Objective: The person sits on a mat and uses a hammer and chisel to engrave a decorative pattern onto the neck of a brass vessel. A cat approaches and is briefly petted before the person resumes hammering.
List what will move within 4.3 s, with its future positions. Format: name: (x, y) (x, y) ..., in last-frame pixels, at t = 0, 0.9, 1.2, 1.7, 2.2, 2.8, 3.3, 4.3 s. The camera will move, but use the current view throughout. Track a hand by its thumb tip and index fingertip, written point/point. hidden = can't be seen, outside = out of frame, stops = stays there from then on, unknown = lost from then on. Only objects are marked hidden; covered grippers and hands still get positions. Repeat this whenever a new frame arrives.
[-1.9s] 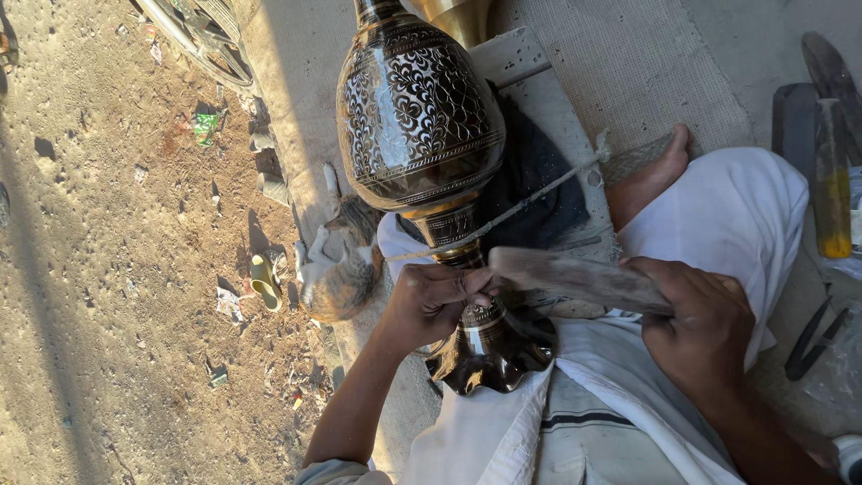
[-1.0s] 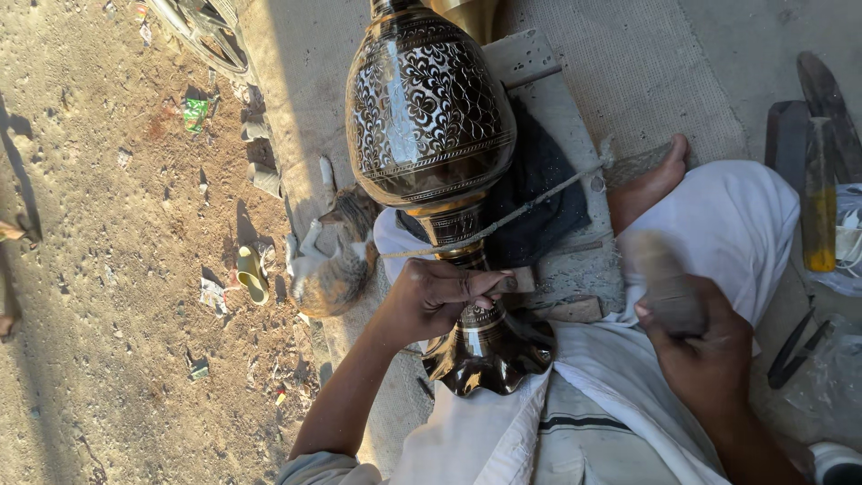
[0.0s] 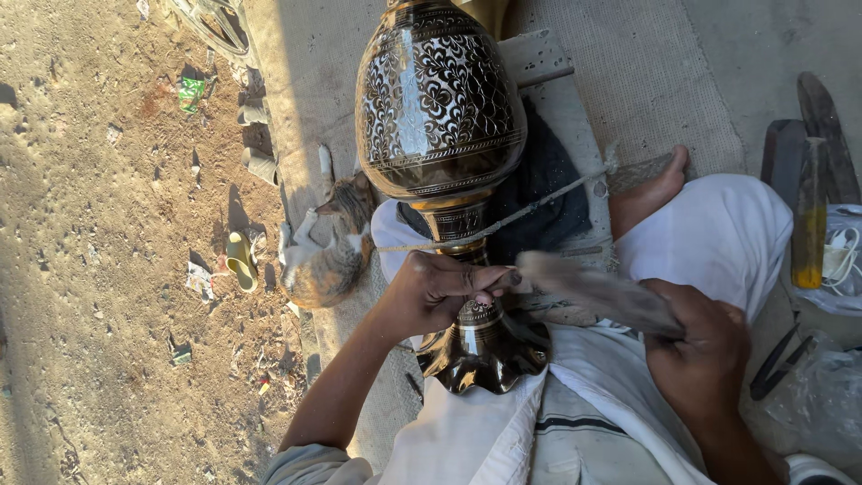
wooden mallet stick: (609, 295) (590, 264) (755, 189) (735, 199) (705, 214) (593, 239) (586, 255) (672, 261)
small metal chisel: (501, 283) (498, 270) (497, 264) (506, 277) (509, 277) (505, 270) (501, 270) (509, 268)
left hand: (472, 294)/(509, 268) (474, 289)/(504, 254) (480, 288)/(500, 249) (471, 297)/(504, 260) (470, 295)/(511, 256) stops
right hand: (645, 316)/(655, 284) (654, 301)/(637, 264) (625, 258)/(641, 226) (609, 268)/(625, 250) (599, 274)/(613, 265) (630, 273)/(634, 236) (620, 277)/(626, 242) (625, 290)/(631, 267)

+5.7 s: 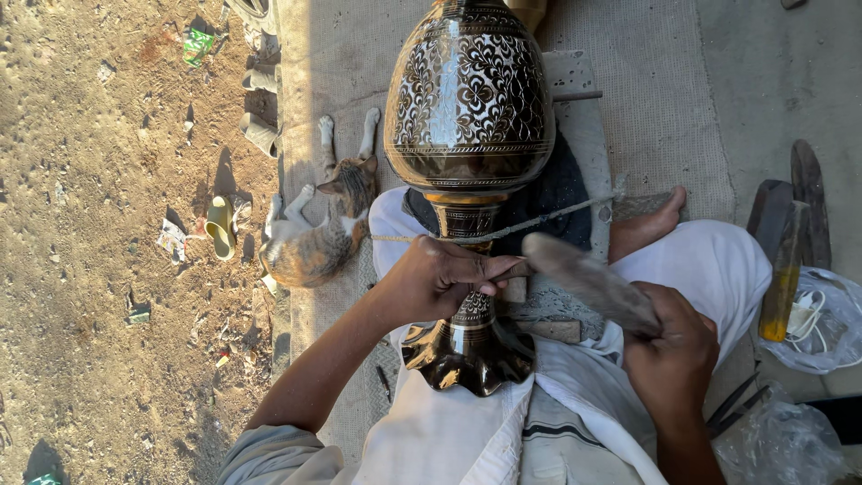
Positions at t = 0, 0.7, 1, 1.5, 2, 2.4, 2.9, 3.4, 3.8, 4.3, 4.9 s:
wooden mallet stick: (599, 287) (704, 243) (724, 243) (588, 265) (637, 244) (612, 255) (646, 260) (594, 271) (593, 279) (605, 276) (591, 263)
small metal chisel: (509, 272) (509, 259) (523, 264) (505, 256) (504, 253) (503, 253) (504, 255) (505, 257) (501, 258) (507, 254) (508, 252)
left hand: (466, 282)/(509, 271) (469, 282)/(517, 243) (469, 292)/(526, 254) (469, 277)/(510, 239) (472, 278)/(507, 237) (468, 280)/(507, 242) (471, 279)/(508, 246) (476, 277)/(511, 241) stops
right hand: (618, 314)/(634, 293) (628, 285)/(650, 258) (615, 294)/(626, 279) (624, 303)/(623, 273) (614, 282)/(632, 246) (623, 288)/(634, 262) (637, 303)/(641, 261) (637, 306)/(649, 270) (636, 310)/(645, 282) (629, 306)/(644, 277) (637, 312)/(637, 273)

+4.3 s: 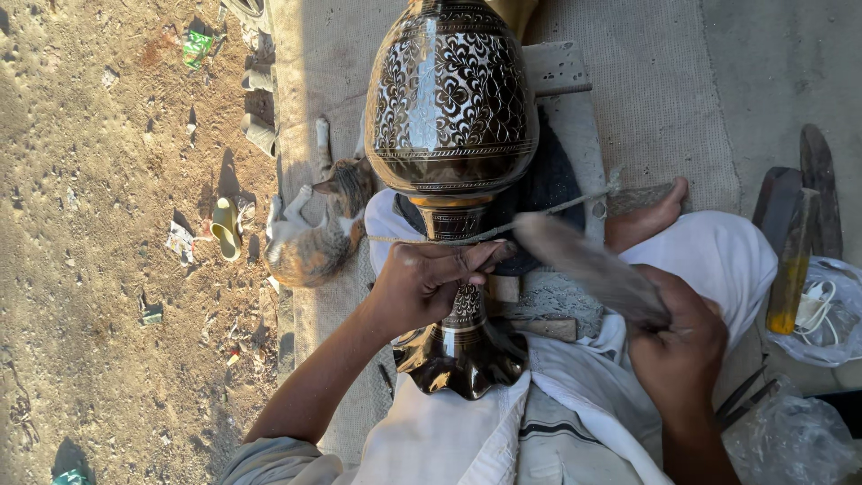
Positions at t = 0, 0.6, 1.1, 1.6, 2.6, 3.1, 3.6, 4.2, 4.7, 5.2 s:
wooden mallet stick: (599, 273) (586, 260) (697, 231) (596, 246) (701, 190) (590, 256) (732, 204) (493, 340) (504, 342) (658, 252)
small metal chisel: (496, 255) (497, 252) (503, 248) (489, 254) (496, 254) (500, 260) (500, 254) (406, 256) (397, 263) (464, 259)
left hand: (462, 278)/(500, 242) (461, 278)/(502, 237) (454, 288)/(502, 236) (459, 276)/(490, 237) (456, 279)/(499, 237) (454, 281)/(497, 248) (458, 279)/(499, 241) (426, 265)/(414, 225) (415, 280)/(407, 239) (468, 284)/(471, 259)
right hand: (624, 303)/(639, 273) (633, 309)/(633, 269) (613, 288)/(630, 262) (644, 291)/(643, 248) (604, 264)/(621, 230) (638, 288)/(640, 253) (630, 269)/(646, 251) (520, 389)/(525, 340) (530, 368)/(514, 332) (610, 308)/(621, 279)

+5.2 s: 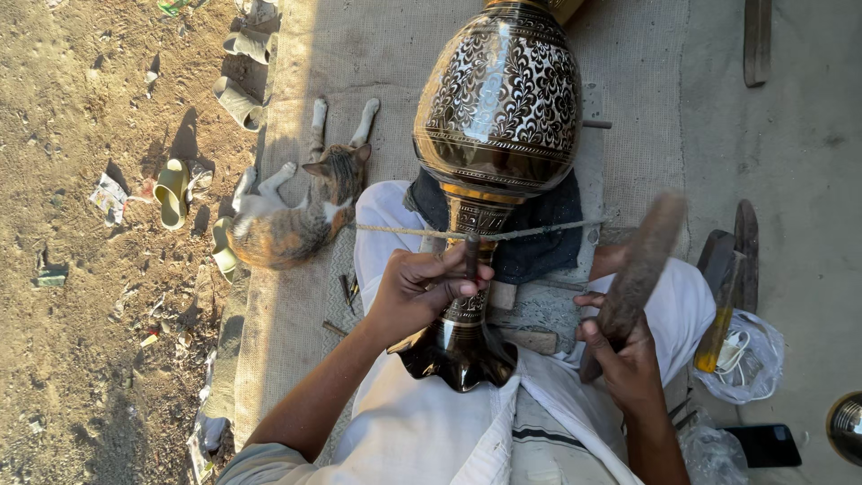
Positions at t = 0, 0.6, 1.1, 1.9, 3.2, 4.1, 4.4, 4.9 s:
wooden mallet stick: (633, 283) (582, 256) (555, 288) (670, 253) (594, 283) (553, 236) (555, 233) (515, 269)
small metal chisel: (471, 259) (486, 291) (480, 297) (501, 289) (439, 260) (475, 279) (478, 280) hidden
left hand: (470, 284)/(481, 260) (463, 302)/(494, 279) (466, 300)/(497, 279) (475, 310)/(508, 277) (446, 287)/(450, 253) (462, 295)/(480, 269) (471, 299)/(486, 277) (470, 296)/(484, 272)
right hand: (585, 327)/(596, 303) (609, 294)/(625, 259) (595, 306)/(595, 274) (592, 305)/(601, 281) (588, 329)/(605, 310) (580, 260)/(584, 235) (595, 277)/(578, 239) (593, 283)/(585, 240)

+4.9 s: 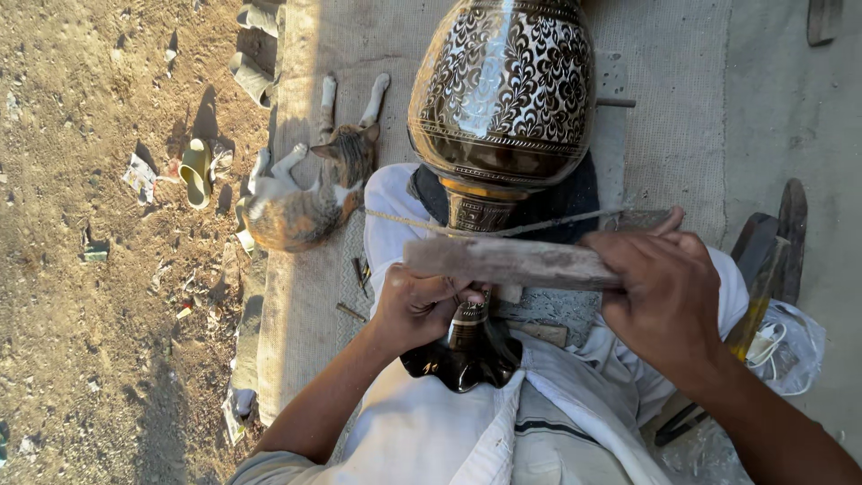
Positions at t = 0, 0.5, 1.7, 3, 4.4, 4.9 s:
wooden mallet stick: (523, 263) (534, 262) (590, 256) (585, 248) (551, 257) (568, 249)
left hand: (474, 291)/(486, 269) (468, 291)/(487, 274) (468, 295)/(498, 269) (463, 294)/(493, 268) (475, 292)/(510, 260) (472, 297)/(515, 260)
right hand: (606, 279)/(599, 233) (604, 289)/(599, 248) (610, 283)/(622, 231) (618, 274)/(607, 238) stops

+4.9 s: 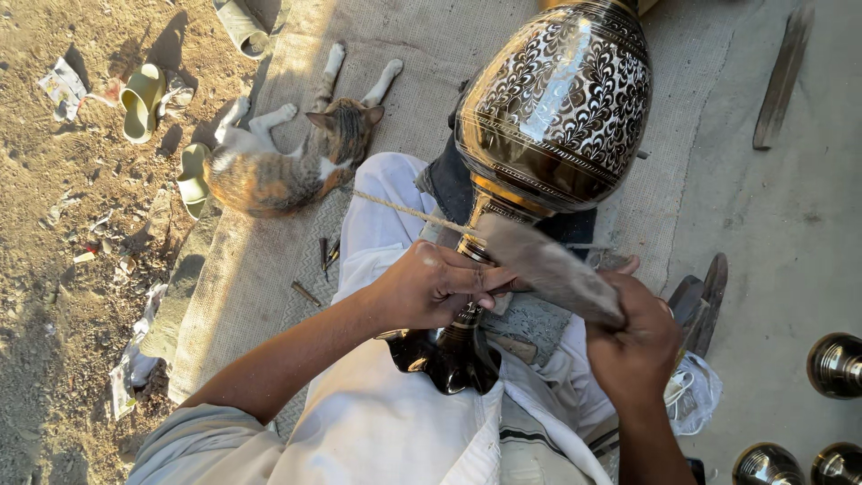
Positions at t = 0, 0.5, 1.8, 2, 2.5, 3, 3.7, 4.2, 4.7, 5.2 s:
wooden mallet stick: (559, 273) (597, 278) (592, 288) (578, 287) (632, 295) (704, 299) (681, 298) (638, 267) (751, 310) (740, 307)
small metal chisel: (509, 287) (513, 286) (515, 288) (512, 287) (522, 289) (524, 289) stops
left hand: (464, 301)/(524, 274) (464, 302)/(523, 276) (466, 303)/(524, 279) (464, 305)/(525, 282) (465, 309)/(523, 287) (471, 308)/(532, 282) (479, 304)/(517, 296) (482, 307)/(534, 288) (479, 305)/(540, 283) (486, 301)/(536, 287)
right hand: (584, 298)/(599, 277) (581, 311)/(597, 291) (600, 316)/(616, 300) (594, 317)/(612, 297) (594, 316)/(612, 304) (593, 315)/(622, 297) (596, 314)/(623, 297) (604, 315)/(626, 280) (604, 315)/(635, 299) (595, 313)/(611, 302)

